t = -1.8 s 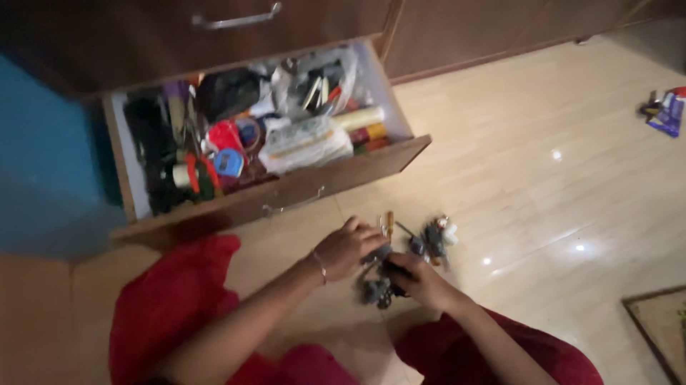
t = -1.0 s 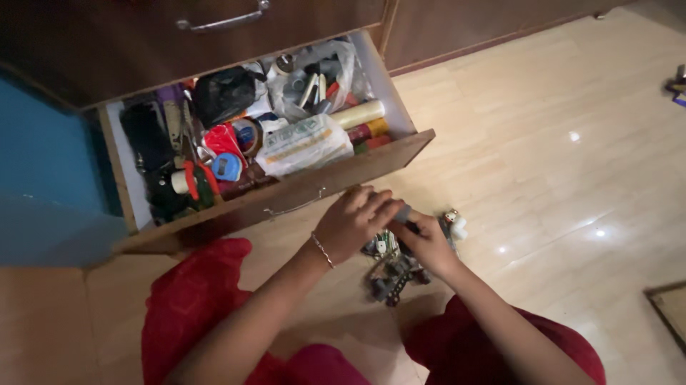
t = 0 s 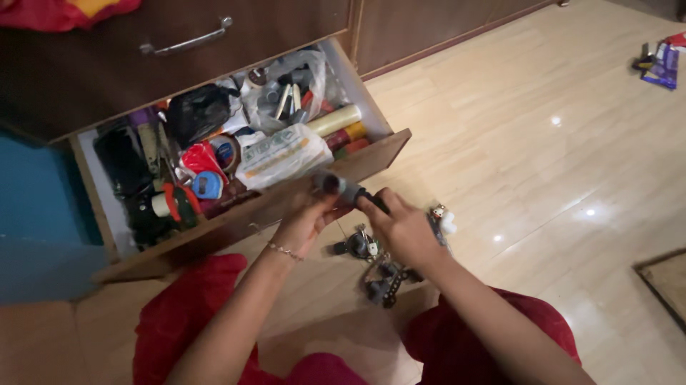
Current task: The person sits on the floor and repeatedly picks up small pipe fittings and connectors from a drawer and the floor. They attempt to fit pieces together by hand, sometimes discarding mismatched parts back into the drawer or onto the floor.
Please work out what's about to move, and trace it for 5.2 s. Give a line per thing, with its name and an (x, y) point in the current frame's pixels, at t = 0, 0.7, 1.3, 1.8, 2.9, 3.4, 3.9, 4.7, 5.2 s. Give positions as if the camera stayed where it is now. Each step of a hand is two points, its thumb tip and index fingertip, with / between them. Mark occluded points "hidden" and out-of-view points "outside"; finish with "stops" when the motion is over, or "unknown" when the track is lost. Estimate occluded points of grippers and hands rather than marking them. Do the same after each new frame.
gray plastic tee pipe fitting: (338, 187) (341, 197) (328, 203) (331, 221) (348, 218) (342, 215) (326, 202) (253, 117) (293, 98)
small dark cloth: (371, 201) (367, 233) (352, 200) (349, 232) (367, 225) (364, 214) (357, 194) (386, 198) (343, 101)
left hand: (335, 194)/(338, 183) (341, 206)/(327, 173) (354, 215)/(321, 186) (333, 233)/(346, 203) (338, 227)/(342, 212) (340, 225)/(341, 203) (329, 209)/(330, 207) (264, 131)/(242, 118) (304, 115)/(293, 87)
right hand: (376, 223)/(364, 200) (358, 214)/(351, 216) (365, 216)/(359, 199) (360, 253)/(336, 230) (351, 229)/(344, 222) (348, 226)/(355, 218) (367, 209)/(357, 189) (382, 201)/(376, 191) (331, 101)/(337, 100)

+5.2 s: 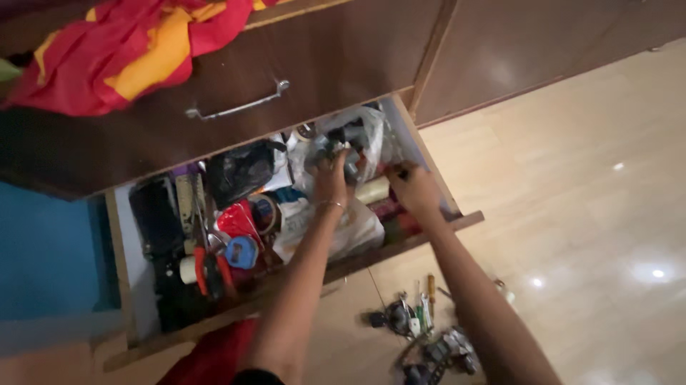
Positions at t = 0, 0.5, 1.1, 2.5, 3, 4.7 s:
gray plastic tee pipe fitting: (345, 163) (349, 172) (351, 178) stops
small dark cloth: (403, 172) (405, 187) (414, 219) (466, 258) (536, 363) (521, 373)
clear plastic bag of fittings: (349, 144) (350, 167) (365, 171) (370, 184) stops
small cream tape roll: (305, 132) (305, 132) (309, 142) (213, 265) (226, 264) (280, 284)
left hand: (354, 179)/(346, 148) (358, 188)/(347, 155) (314, 157)/(309, 142) (211, 275)/(205, 254) (229, 272)/(223, 250) (336, 344)/(323, 305)
right hand: (389, 172)/(395, 169) (394, 189)/(398, 185) (408, 211)/(414, 204) (446, 245)/(456, 241) (511, 355)/(516, 344) (503, 360)/(508, 367)

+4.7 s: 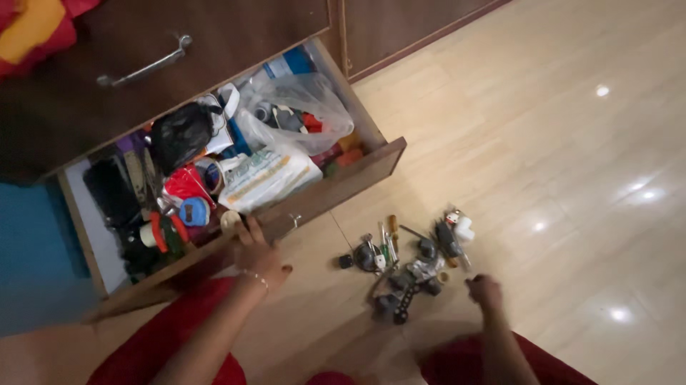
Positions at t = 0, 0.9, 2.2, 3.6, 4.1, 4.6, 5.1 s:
white plastic tee pipe fitting: (463, 229) (433, 260) (356, 277) (324, 248) (330, 245) (345, 247) (343, 245)
small dark cloth: (477, 284) (445, 273) (382, 286) (349, 273) (346, 276) (382, 252) (329, 270)
left hand: (289, 270)/(275, 239) (293, 268)/(262, 236) (360, 294)/(362, 261) (326, 239)/(325, 217) (334, 253)/(328, 225) (339, 256)/(336, 247) (328, 239)/(342, 248)
right hand: (461, 276)/(467, 282) (427, 255)/(432, 256) (369, 284)/(367, 273) (340, 267)/(338, 254) (338, 288)/(330, 264) (364, 263)/(366, 245) (340, 287)/(314, 261)

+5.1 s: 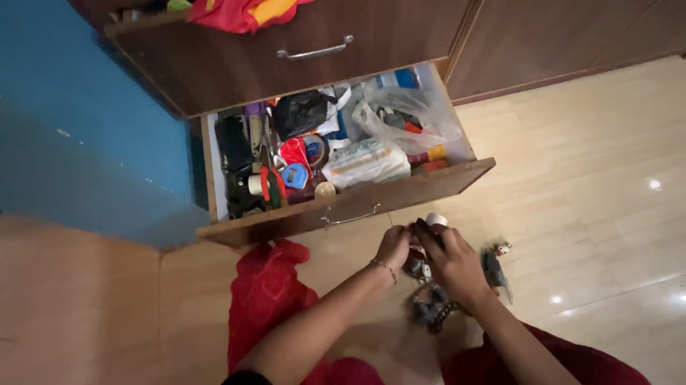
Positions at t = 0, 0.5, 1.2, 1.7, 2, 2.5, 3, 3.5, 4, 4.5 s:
white plastic tee pipe fitting: (434, 224) (432, 221) (430, 226) (417, 228) (424, 232) (424, 229) (421, 230) (428, 223) (409, 216) (425, 230)
small dark cloth: (429, 235) (441, 233) (471, 231) (448, 244) (425, 269) (441, 248) (441, 242) (442, 256) (464, 238) (421, 239)
left hand: (411, 222)/(420, 233) (416, 224)/(433, 242) (420, 225)/(419, 230) (411, 220)/(411, 213) (420, 239)/(424, 221) (423, 230)/(419, 214) (430, 246)/(424, 207) (427, 247)/(449, 223) (405, 215)/(399, 215) (407, 227)/(427, 242)
right hand: (432, 252)/(420, 224) (434, 247)/(435, 224) (463, 236)/(463, 217) (443, 251)/(442, 229) (426, 277)/(421, 231) (428, 246)/(429, 219) (440, 244)/(438, 227) (432, 257)/(426, 246) (458, 241)/(456, 225) (433, 270)/(416, 253)

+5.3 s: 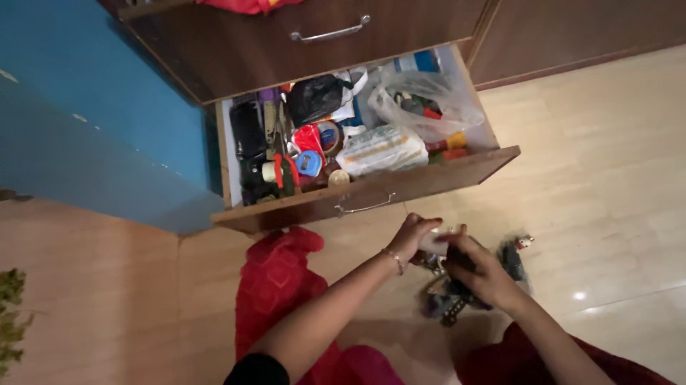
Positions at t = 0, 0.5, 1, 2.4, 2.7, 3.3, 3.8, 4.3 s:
white plastic tee pipe fitting: (435, 242) (439, 235) (428, 238) (430, 221) (430, 228) (439, 228) (431, 228) (425, 226)
small dark cloth: (459, 258) (463, 278) (473, 248) (451, 237) (454, 250) (457, 261) (446, 256) (445, 243)
left hand: (435, 218)/(429, 222) (450, 245)/(443, 226) (430, 252)/(436, 216) (415, 210)/(422, 221) (430, 221)/(429, 214) (442, 236)/(439, 209) (434, 247)/(441, 223) (418, 234)/(431, 221)
right hand: (445, 265)/(437, 238) (450, 266)/(439, 261) (476, 247)/(473, 228) (465, 259)/(445, 237) (451, 252)/(447, 223) (448, 247)/(447, 225) (441, 251)/(444, 217) (444, 243)/(443, 218)

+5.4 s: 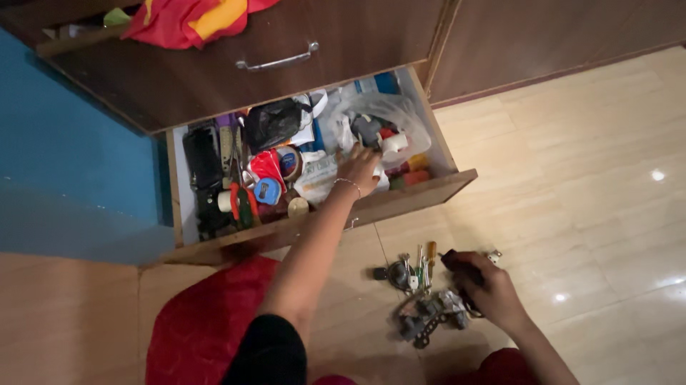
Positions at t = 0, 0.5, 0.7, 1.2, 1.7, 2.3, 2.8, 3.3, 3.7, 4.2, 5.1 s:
small shiny metal fitting: (494, 257) (494, 257) (494, 257) (494, 257) (494, 257) (492, 251) (430, 258) (401, 287) (391, 283) (392, 270) (376, 259)
small dark cloth: (463, 269) (517, 277) (526, 292) (491, 340) (495, 274) (490, 266) (447, 264) (431, 300) (406, 273) (410, 270) (391, 265)
left hand: (376, 180)/(380, 154) (353, 229)/(347, 221) (335, 246)/(345, 209) (345, 247)/(331, 202) (333, 225)/(330, 202) (333, 230)/(329, 210) (355, 260)/(349, 230) (407, 300)/(413, 275) (408, 292)/(401, 275) (397, 282)/(395, 267) (389, 265)/(391, 248)
right hand: (461, 278)/(455, 256) (513, 275)/(508, 262) (530, 290)/(524, 276) (484, 324)/(482, 332) (488, 264)/(498, 267) (486, 251)/(494, 258) (433, 273)/(437, 267) (419, 309)/(417, 282) (410, 292)/(403, 274) (408, 279)/(409, 257) (400, 269)/(389, 251)

